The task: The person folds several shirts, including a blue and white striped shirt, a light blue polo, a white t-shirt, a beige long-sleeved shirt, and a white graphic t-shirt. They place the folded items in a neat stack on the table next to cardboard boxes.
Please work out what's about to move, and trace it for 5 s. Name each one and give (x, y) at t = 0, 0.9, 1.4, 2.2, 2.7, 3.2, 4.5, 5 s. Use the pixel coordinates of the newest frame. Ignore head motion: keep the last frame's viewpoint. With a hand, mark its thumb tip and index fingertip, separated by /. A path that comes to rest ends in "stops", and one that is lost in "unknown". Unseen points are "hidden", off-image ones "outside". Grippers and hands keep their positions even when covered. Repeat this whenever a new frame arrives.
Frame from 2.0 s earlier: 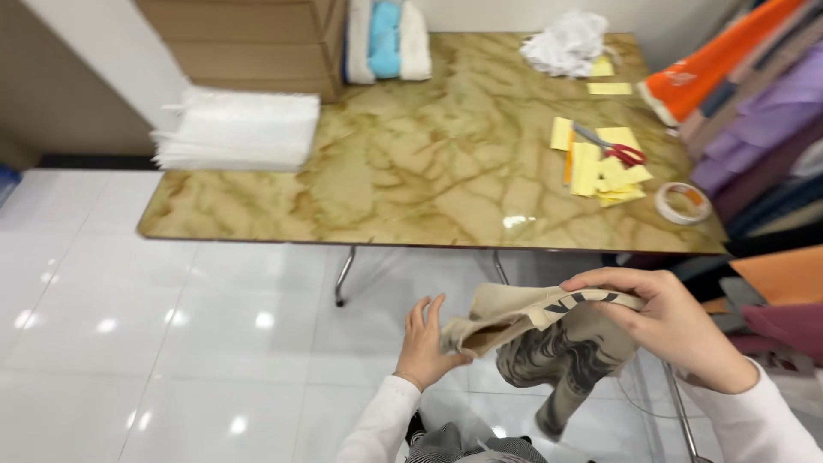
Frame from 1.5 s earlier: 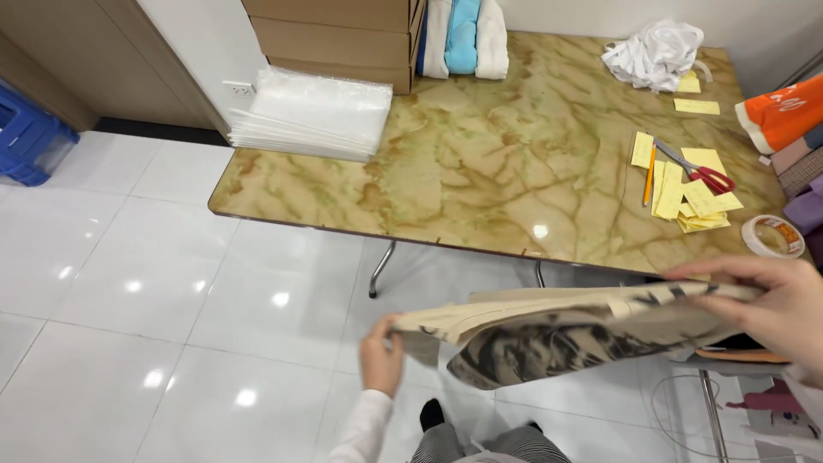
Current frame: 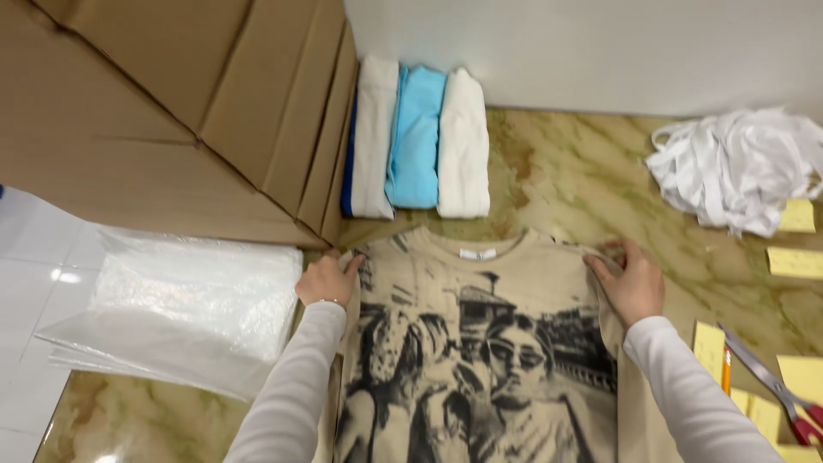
beige long-sleeved printed shirt: (478, 386) (477, 403) (474, 411) (478, 440) (477, 397) (476, 399) (487, 393) (480, 396)
left hand: (364, 263)/(340, 264) outside (261, 454)/(283, 450) outside (328, 324)/(355, 291) (340, 283)/(363, 257) (420, 322)/(411, 276) (501, 455)/(510, 422)
right hand: (587, 260)/(608, 250) outside outside (578, 431)/(540, 395) (510, 460)/(548, 433) outside outside (532, 455)/(537, 447)

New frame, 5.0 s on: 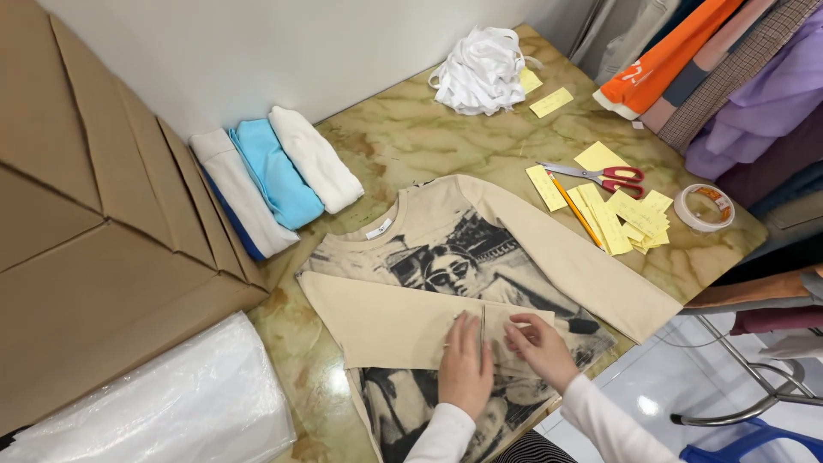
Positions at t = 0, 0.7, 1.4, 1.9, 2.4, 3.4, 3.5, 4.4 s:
beige long-sleeved printed shirt: (450, 322) (442, 318) (448, 314) (455, 319) (458, 315) (463, 313) (460, 314) (451, 304)
left hand: (487, 341)/(478, 319) (505, 367)/(508, 330) (433, 350)/(445, 356) (451, 437)/(424, 427) outside outside (430, 457)/(419, 458) (329, 327)/(315, 337)
right hand: (506, 327)/(507, 323) (653, 320)/(658, 327) (490, 371)/(483, 334) (510, 232)/(508, 233) (520, 239)/(532, 239) (464, 272)/(444, 240) (473, 351)/(444, 328) (481, 199)/(486, 180)

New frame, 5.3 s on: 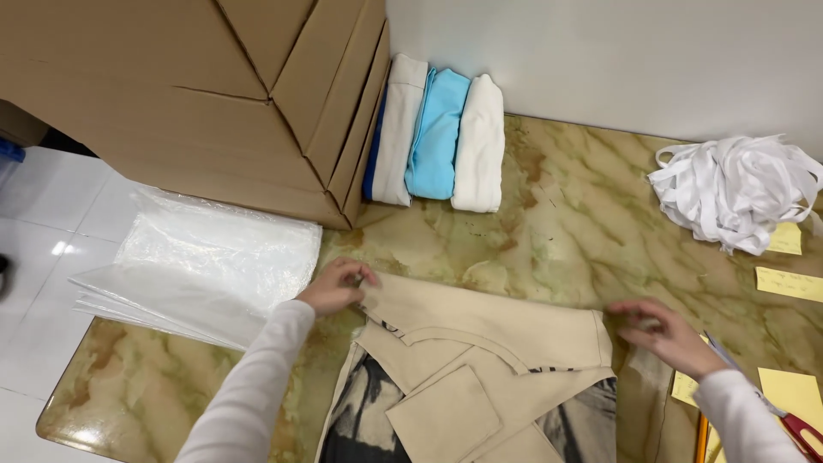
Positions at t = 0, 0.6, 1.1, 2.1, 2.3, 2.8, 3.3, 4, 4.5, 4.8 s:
beige long-sleeved printed shirt: (476, 379) (480, 376) (481, 366) (481, 366) (477, 373) (477, 399) (468, 409) (464, 436) (465, 449) (456, 459)
left hand: (364, 296)/(374, 288) (393, 270)/(360, 271) (407, 280)/(396, 241) (388, 297)/(393, 278) (397, 326)/(380, 311) (374, 349)/(380, 330) (380, 371)/(383, 337) (366, 411)/(370, 374) outside/(349, 443) (363, 462)/(368, 407)
right hand: (624, 332)/(610, 312) (596, 314)/(613, 328) (585, 314)/(593, 267) (591, 339)/(587, 327) (577, 378)/(578, 366) (589, 396)/(578, 380) (563, 403)/(568, 373) (566, 450)/(571, 399) outside outside

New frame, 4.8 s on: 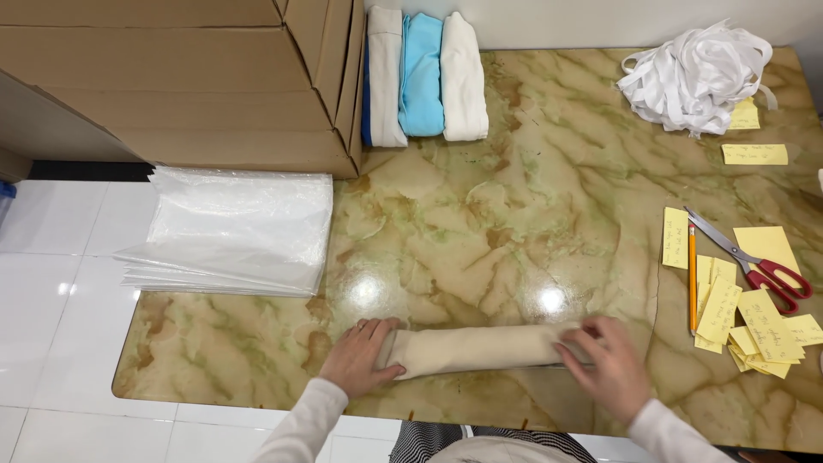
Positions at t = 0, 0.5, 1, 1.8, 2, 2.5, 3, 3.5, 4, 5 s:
beige long-sleeved printed shirt: (482, 349) (479, 343) (474, 343) (483, 349) (474, 347) (547, 333) (556, 340) (527, 302) (540, 166) (499, 76)
left hand: (402, 371)/(398, 326) (383, 357)/(396, 330) (350, 361)/(390, 333) (396, 372)/(388, 345) (412, 362)/(401, 365) (583, 335)/(579, 355) (559, 336)/(558, 333) (514, 366)/(550, 311) (547, 238)/(554, 182) (535, 188)/(510, 152)
right hand: (556, 348)/(565, 337) (580, 334)/(570, 310) (582, 350)/(576, 330) (492, 365)/(488, 345) (494, 355)/(478, 343) (516, 366)/(501, 366) (580, 334)/(597, 330) (558, 278)/(557, 279) (573, 190)/(578, 178) (578, 196)/(572, 189)

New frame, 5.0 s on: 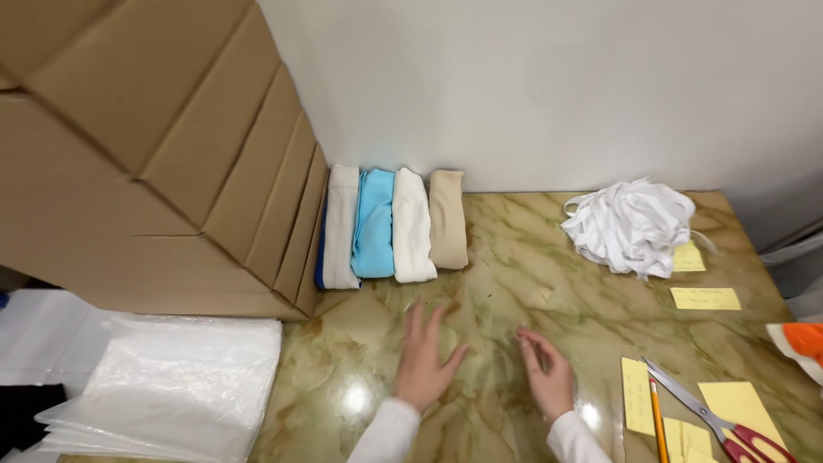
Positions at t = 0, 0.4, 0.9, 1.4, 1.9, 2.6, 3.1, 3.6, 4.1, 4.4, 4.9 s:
left hand: (469, 344)/(445, 303) (333, 446)/(352, 429) outside outside outside unknown
right hand: (524, 343)/(519, 334) (606, 428)/(588, 416) outside outside unknown

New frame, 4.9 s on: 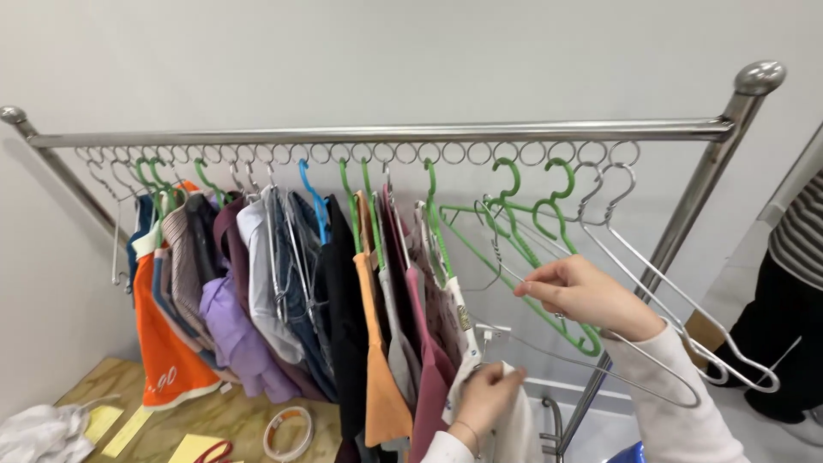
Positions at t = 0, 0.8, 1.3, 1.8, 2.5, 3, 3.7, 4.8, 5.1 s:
white Happy Holiday t-shirt: (504, 418) (505, 447) outside outside outside outside outside outside outside
silver wire hanger: (559, 322) (484, 259) (504, 251) (504, 251) hidden hidden hidden hidden hidden
left hand: (521, 370)/(496, 387) (506, 362)/(491, 396) (550, 433)/outside outside outside unknown
right hand: (520, 287)/(516, 305) (497, 284)/(482, 282) outside outside outside outside outside outside outside

